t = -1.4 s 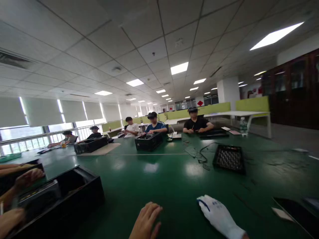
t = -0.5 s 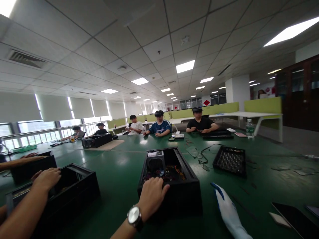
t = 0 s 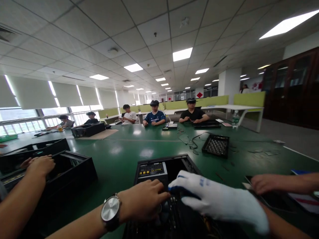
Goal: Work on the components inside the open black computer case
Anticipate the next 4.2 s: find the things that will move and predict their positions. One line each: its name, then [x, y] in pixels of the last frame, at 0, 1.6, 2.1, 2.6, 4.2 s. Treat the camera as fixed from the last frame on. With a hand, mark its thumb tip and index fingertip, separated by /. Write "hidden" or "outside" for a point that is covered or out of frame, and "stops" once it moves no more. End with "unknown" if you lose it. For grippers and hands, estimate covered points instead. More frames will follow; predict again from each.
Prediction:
open black computer case with dark fan: [167, 198] [175, 198] [175, 198] [135, 176] [81, 166]
left hand: [161, 222]/[172, 202] [138, 221]/[168, 202] [167, 219]/[181, 200] [98, 205]/[113, 192] [150, 170]/[153, 170]
right hand: [187, 199]/[174, 189] [180, 182]/[174, 179] unknown

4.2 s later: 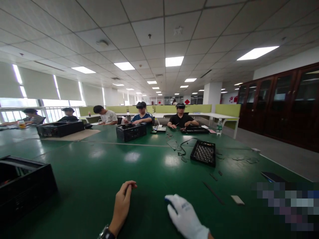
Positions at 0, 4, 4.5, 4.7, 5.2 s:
open black computer case with teal fan: [132, 132] [132, 132] [101, 202] [63, 190] [18, 184]
left hand: [132, 185]/[136, 184] [151, 237]/[165, 220] outside/[102, 234] [69, 200]/[79, 187] [98, 208]/[105, 192]

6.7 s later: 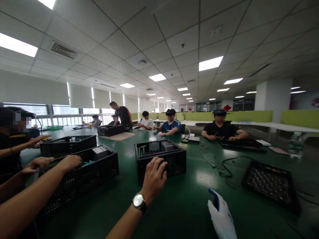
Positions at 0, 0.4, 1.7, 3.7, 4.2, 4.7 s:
open black computer case with dark fan: [160, 160] [161, 162] hidden outside [136, 186] [111, 164]
left hand: [163, 170]/[166, 163] [147, 160]/[146, 156] unknown
right hand: [212, 195]/[214, 193] [210, 199]/[209, 193] outside/[282, 211] unknown

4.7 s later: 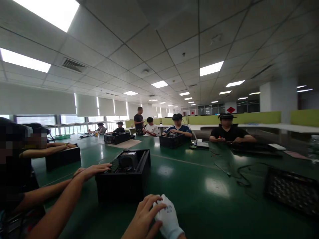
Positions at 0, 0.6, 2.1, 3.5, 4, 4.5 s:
open black computer case with dark fan: [173, 141] [173, 141] outside outside outside [172, 214]
left hand: [158, 223]/[166, 207] [180, 226]/[187, 213] unknown
right hand: [159, 209]/[156, 203] [278, 226]/[269, 221] unknown

